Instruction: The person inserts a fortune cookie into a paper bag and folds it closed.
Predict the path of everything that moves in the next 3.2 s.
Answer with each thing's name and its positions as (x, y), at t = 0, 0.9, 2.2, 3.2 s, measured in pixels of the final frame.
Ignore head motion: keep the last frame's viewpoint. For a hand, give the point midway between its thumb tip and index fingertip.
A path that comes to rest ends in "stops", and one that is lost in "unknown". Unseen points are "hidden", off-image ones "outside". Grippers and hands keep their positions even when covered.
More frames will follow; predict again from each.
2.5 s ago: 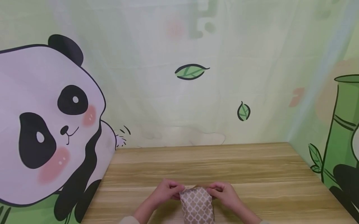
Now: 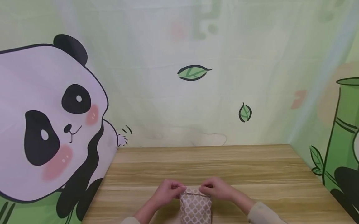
right hand: (197, 187) (202, 190) (203, 187) (205, 188)

